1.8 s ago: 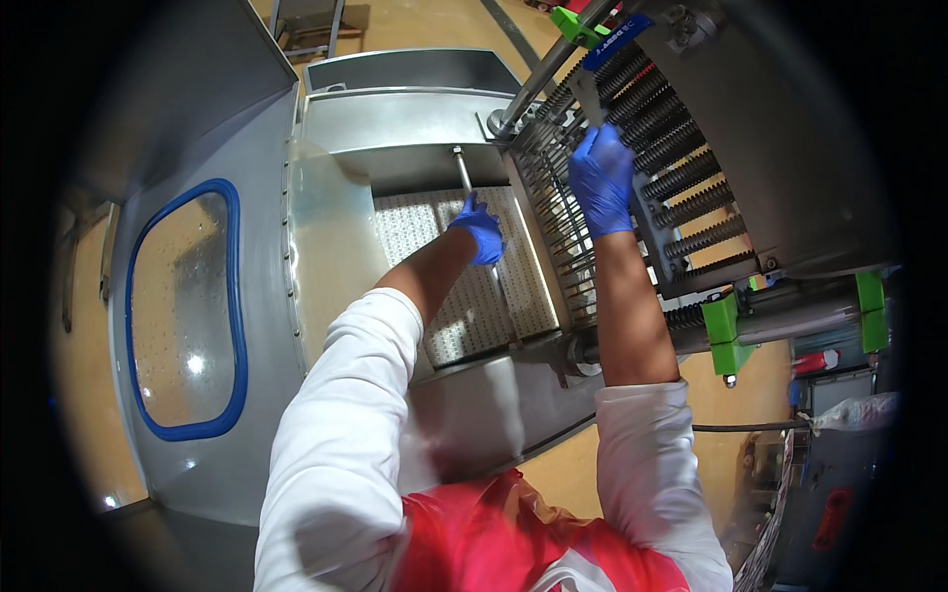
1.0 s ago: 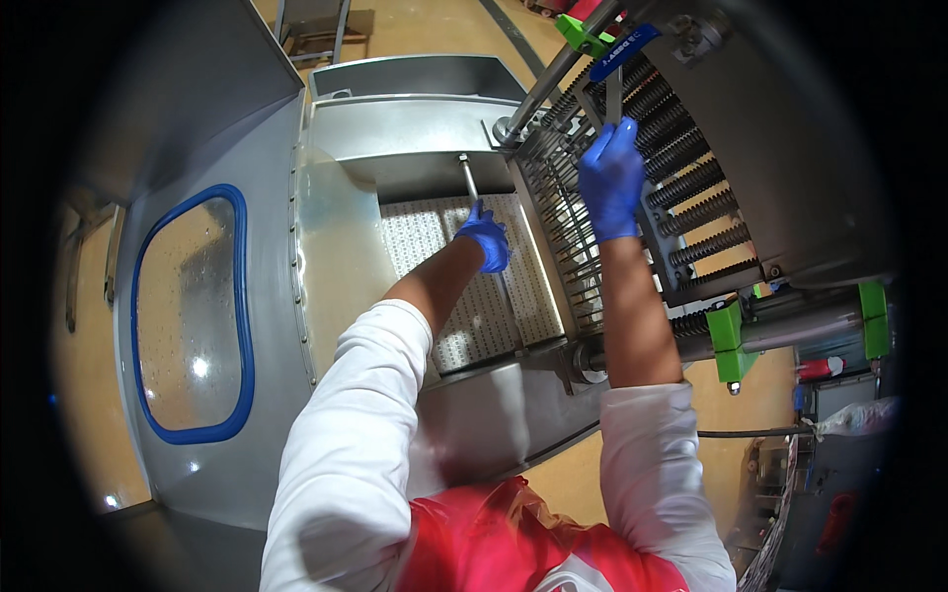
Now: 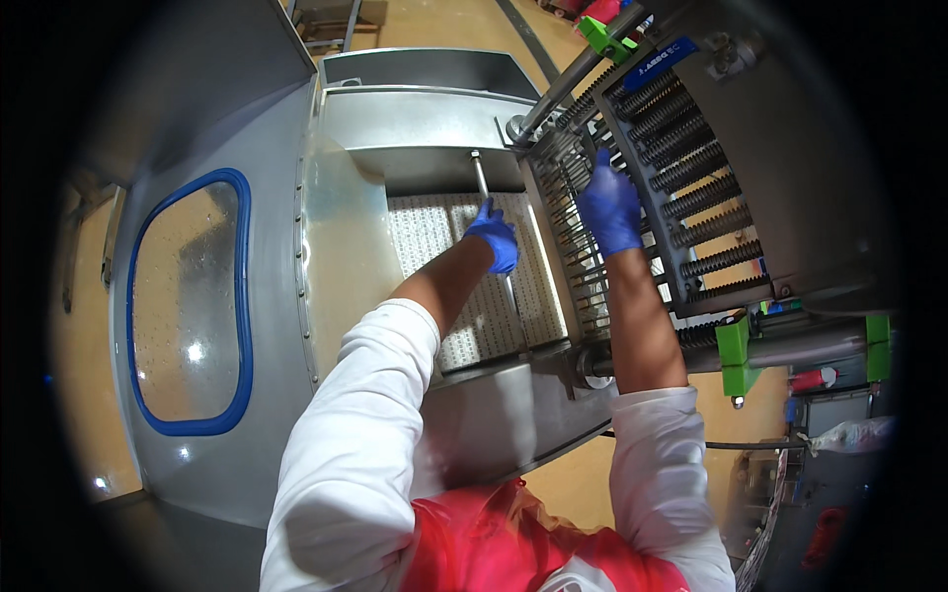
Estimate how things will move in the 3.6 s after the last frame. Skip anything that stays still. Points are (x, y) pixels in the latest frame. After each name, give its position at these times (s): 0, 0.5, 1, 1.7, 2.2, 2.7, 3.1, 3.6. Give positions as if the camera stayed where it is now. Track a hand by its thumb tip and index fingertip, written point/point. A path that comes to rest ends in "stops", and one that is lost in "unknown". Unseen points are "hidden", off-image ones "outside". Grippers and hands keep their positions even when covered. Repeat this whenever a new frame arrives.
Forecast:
flat metal bar: (590, 149) (619, 111) (578, 162) (570, 195) (624, 211) (646, 147) (657, 152) (617, 199)
right hand: (600, 182)/(607, 156) (613, 147)/(624, 121) (585, 180)/(587, 154) (582, 202)/(576, 189) (633, 227)/(638, 198) (644, 191)/(667, 149) (642, 202)/(653, 171) (619, 229)/(615, 206)

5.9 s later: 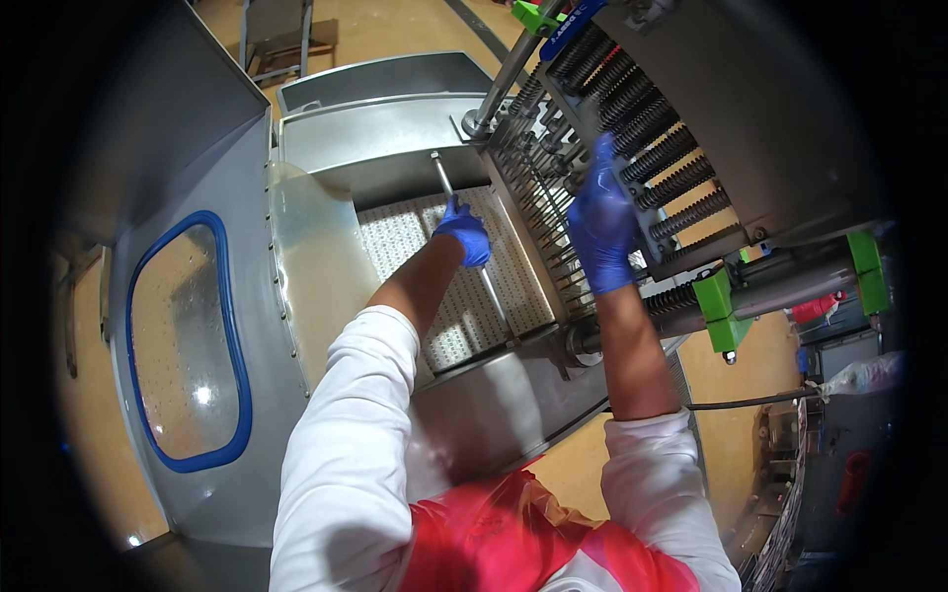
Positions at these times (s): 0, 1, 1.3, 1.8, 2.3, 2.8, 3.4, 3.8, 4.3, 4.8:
flat metal bar: (591, 130) (549, 203) (616, 121) (613, 130) (567, 167) (544, 190) (659, 173) (635, 189) (623, 185) (600, 226)
right hand: (591, 182)/(588, 156) (565, 234)/(566, 226) (617, 169)/(627, 137) (597, 194)/(606, 156) (583, 194)/(590, 153) (558, 226)/(558, 189) (652, 221)/(660, 195) (632, 236)/(635, 227) (612, 241)/(611, 243) (611, 244)/(613, 242)

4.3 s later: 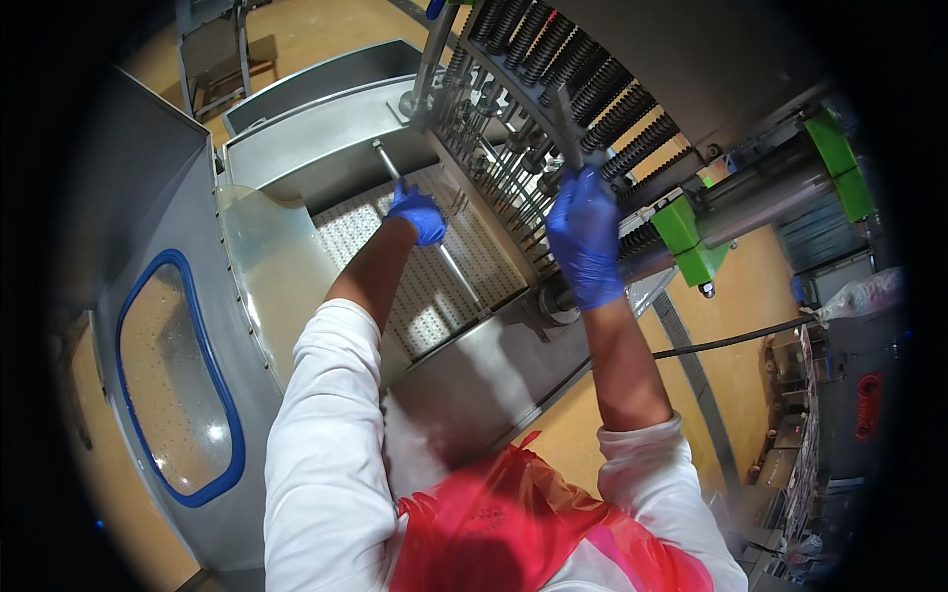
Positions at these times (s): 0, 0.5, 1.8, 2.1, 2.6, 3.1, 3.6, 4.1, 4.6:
flat metal bar: (567, 133) (551, 179) (477, 199) (515, 141) (517, 152) (528, 153) (497, 162) (517, 144) (501, 136)
left hand: (448, 220)/(431, 214) (440, 229)/(436, 214) (471, 218)/(472, 232) (501, 150)/(493, 143) (516, 149)/(502, 142) (528, 148)/(509, 144) (478, 177)/(463, 175) (494, 135)/(484, 123) (484, 138)/(472, 129)
right hand: (565, 192)/(566, 195) (566, 195)/(567, 193) (489, 314)/(490, 284) (523, 349)/(522, 333) (525, 348)/(526, 336) stops

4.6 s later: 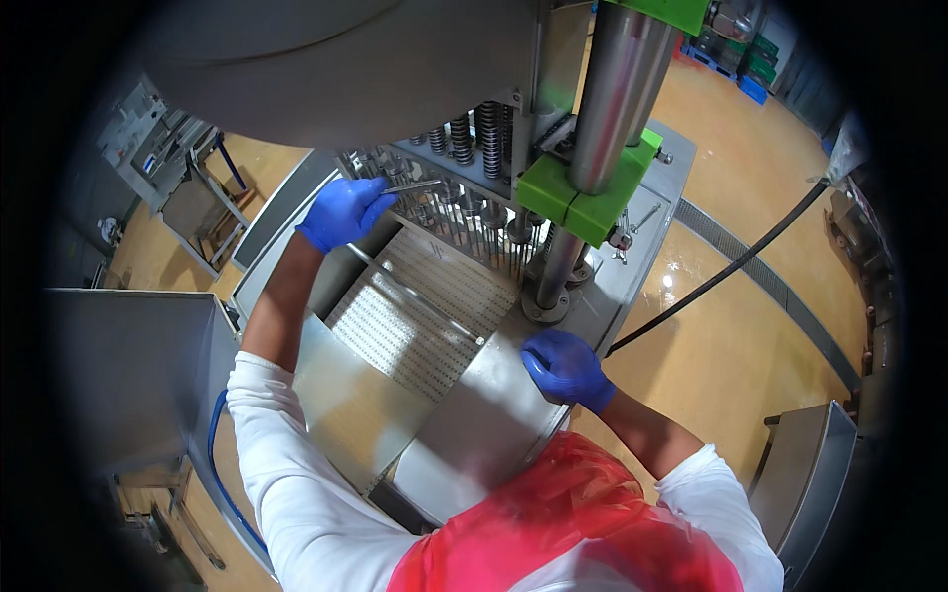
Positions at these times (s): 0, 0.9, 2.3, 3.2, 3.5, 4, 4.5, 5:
flat metal bar: (407, 188) (458, 202) (462, 279) (462, 181) (466, 229) (471, 239) (456, 186) (441, 191)
left hand: (392, 200)/(382, 197) (435, 212)/(419, 203) (449, 276)/(441, 249) (465, 308)/(463, 303) stops
right hand: (530, 357)/(531, 351) (529, 357)/(530, 350) (488, 277)/(497, 275) (477, 207)/(477, 197) (473, 221)/(481, 214) (481, 219)/(486, 218) (472, 200)/(480, 192) (465, 211)/(473, 211)

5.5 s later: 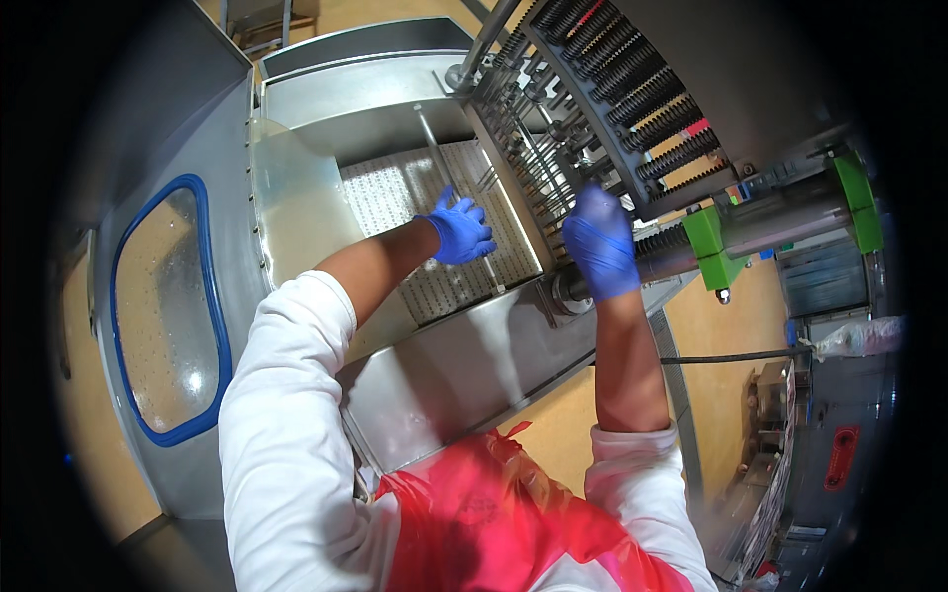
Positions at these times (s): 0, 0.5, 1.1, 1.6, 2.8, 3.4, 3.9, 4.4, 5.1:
flat metal bar: (573, 172) (598, 126) (580, 168) (538, 234) (589, 170) (650, 83) (657, 93) (587, 170) (625, 86)
left hand: (492, 250)/(487, 244) (487, 251)/(482, 245) (491, 252)/(483, 242) (540, 227)/(544, 211) (502, 241)/(477, 236) (494, 238)/(467, 237) (499, 239)/(471, 238) (510, 241)/(479, 238) (498, 238)/(470, 235)
right hand: (587, 203)/(587, 195) (608, 161)/(613, 170) (588, 197)/(592, 197) (553, 227)/(545, 235) (591, 185)/(600, 188) (628, 140)/(626, 141) (620, 143)/(623, 147) (594, 202)/(594, 206) (611, 144)/(615, 151)

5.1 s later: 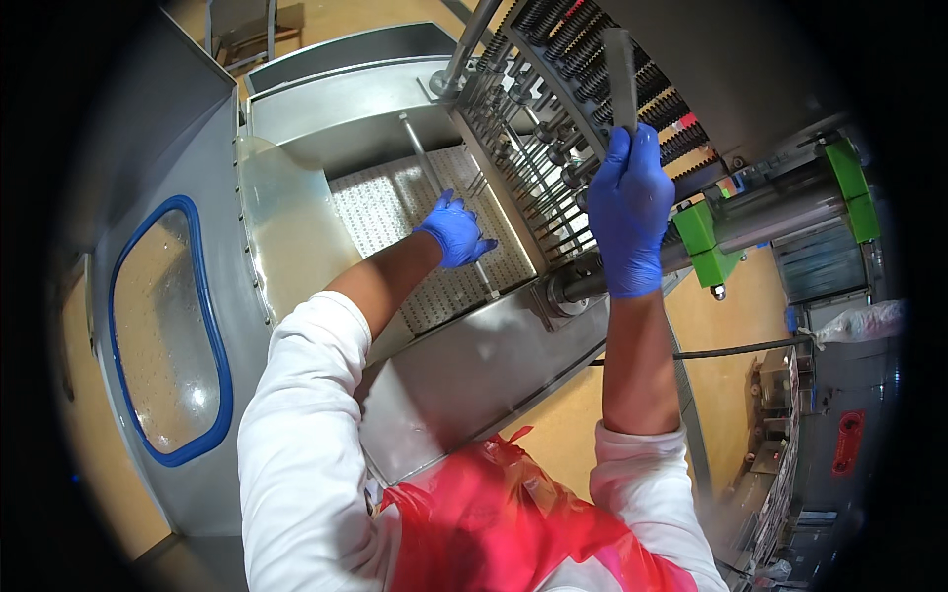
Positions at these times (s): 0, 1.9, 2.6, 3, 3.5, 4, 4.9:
flat metal bar: (622, 89) (555, 210) (630, 89) (610, 116) (639, 73) (623, 106) (662, 129)
right hand: (609, 148)/(613, 154) (581, 215)/(586, 209) (634, 148)/(638, 145) (613, 158)/(623, 168) (636, 128)/(648, 124) (645, 148)/(653, 137) (642, 190)/(648, 201)

